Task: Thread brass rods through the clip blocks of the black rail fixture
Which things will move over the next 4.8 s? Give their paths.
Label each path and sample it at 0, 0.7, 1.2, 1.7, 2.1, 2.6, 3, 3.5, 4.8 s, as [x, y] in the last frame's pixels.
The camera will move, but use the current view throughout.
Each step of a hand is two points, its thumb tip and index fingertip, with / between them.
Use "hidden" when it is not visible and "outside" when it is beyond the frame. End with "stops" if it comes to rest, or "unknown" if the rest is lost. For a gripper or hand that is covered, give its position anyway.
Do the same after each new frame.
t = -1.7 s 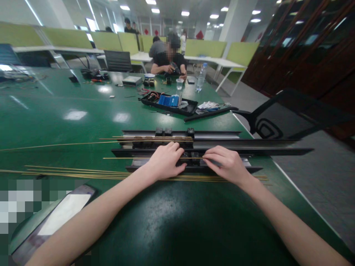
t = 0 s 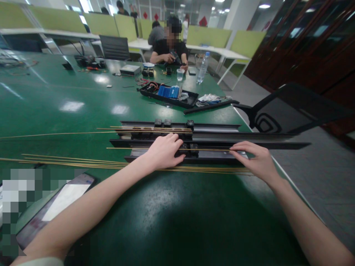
right hand: [233, 152]/[231, 151] [242, 152]/[241, 152] [242, 153]/[238, 157] [241, 153]/[237, 156] [244, 148]/[239, 149] [191, 152]/[190, 152] [195, 151]/[191, 151] [194, 150]/[193, 151] [199, 150]/[198, 152]

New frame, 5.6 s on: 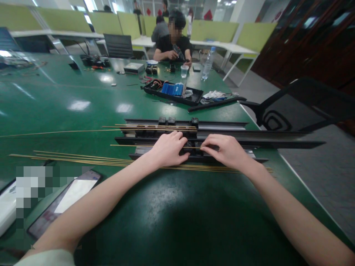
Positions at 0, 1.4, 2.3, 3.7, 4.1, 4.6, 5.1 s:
right hand: [203, 147]/[203, 150] [205, 148]/[212, 152] [209, 146]/[219, 154] [215, 148]/[229, 156] [219, 148]/[233, 156] [224, 147]/[237, 155] [228, 148]/[239, 155]

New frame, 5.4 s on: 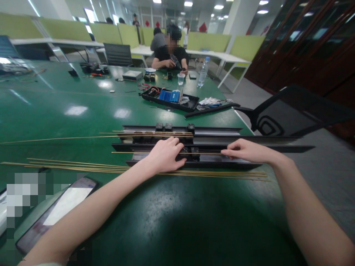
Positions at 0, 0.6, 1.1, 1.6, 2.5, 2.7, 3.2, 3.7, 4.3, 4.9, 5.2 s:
right hand: [222, 154]/[235, 160] [225, 154]/[237, 160] [228, 154]/[241, 158] [231, 155]/[240, 160] [234, 154]/[244, 160] [234, 154]/[245, 159] [236, 154]/[246, 159] [238, 153]/[248, 159] stops

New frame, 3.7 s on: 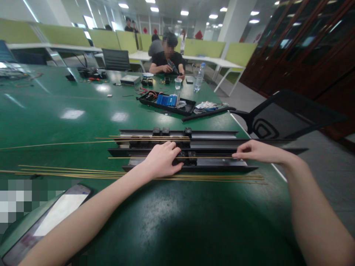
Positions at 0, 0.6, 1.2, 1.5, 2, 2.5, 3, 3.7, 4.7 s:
right hand: [234, 157]/[243, 162] [235, 158]/[243, 162] [237, 159]/[243, 161] [236, 158]/[241, 163] [238, 159]/[244, 163] [238, 160]/[244, 164] [241, 159]/[245, 163] [246, 161]/[246, 163] [245, 144]/[248, 148]

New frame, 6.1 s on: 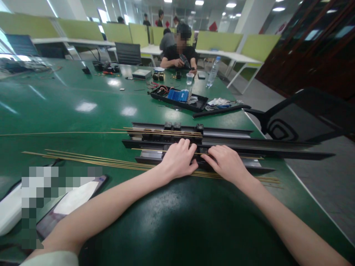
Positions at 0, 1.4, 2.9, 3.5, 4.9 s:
right hand: [203, 156]/[210, 160] [211, 155]/[216, 160] [217, 156]/[224, 163] [221, 156]/[229, 164] [231, 156]/[234, 162]

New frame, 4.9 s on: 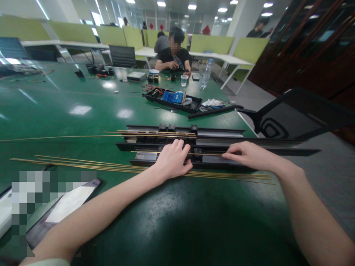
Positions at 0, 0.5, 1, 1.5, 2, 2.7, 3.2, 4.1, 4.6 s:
right hand: [223, 155]/[226, 161] [225, 157]/[227, 160] [227, 157]/[228, 160] stops

